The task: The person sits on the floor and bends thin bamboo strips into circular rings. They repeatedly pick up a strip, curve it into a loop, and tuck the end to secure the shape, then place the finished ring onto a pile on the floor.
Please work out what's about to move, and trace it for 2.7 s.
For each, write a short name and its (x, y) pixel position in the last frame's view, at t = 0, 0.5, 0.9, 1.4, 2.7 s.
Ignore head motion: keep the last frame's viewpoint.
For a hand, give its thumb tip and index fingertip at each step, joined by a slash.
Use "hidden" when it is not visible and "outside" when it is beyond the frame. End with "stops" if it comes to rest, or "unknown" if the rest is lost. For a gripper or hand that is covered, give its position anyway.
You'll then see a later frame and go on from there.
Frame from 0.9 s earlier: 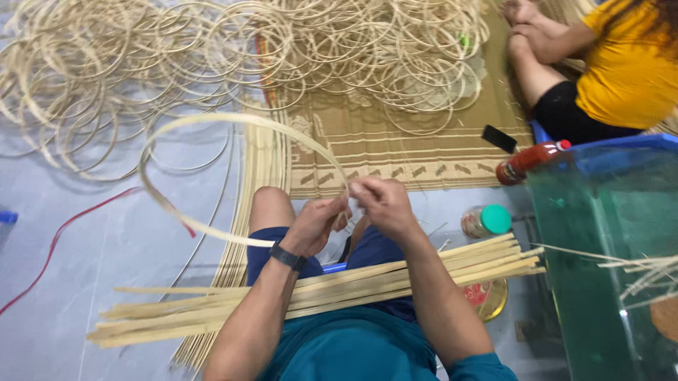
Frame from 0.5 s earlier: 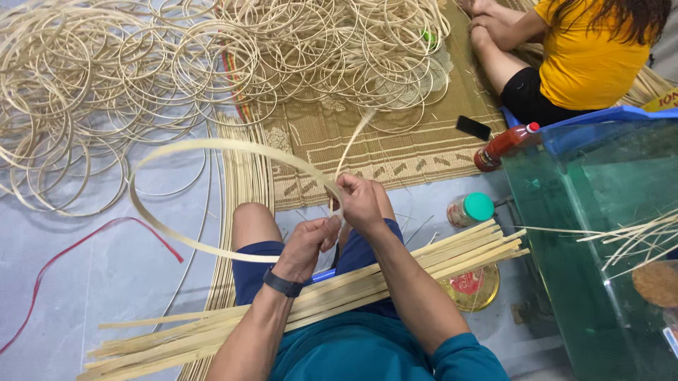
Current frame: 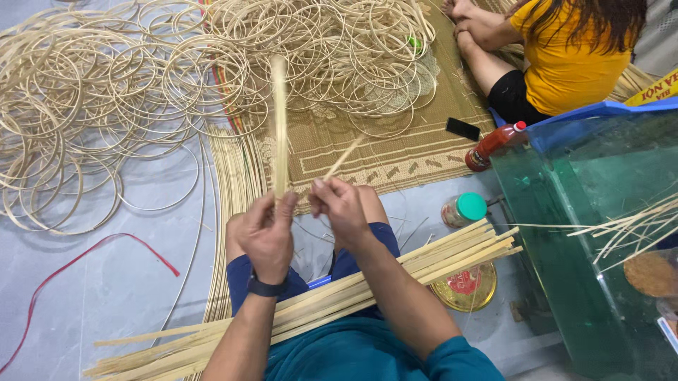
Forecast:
bamboo strip ring: (280, 143) (368, 206) (365, 257) (368, 265) (306, 190)
left hand: (292, 200)/(286, 195) (289, 207)/(295, 213) (298, 207)/(299, 232) (275, 180)/(296, 231) (195, 174)/(206, 194)
right hand: (320, 181)/(314, 193) (301, 182)/(303, 187) (300, 231)/(303, 186) (296, 226)/(323, 207) (405, 156)/(382, 164)

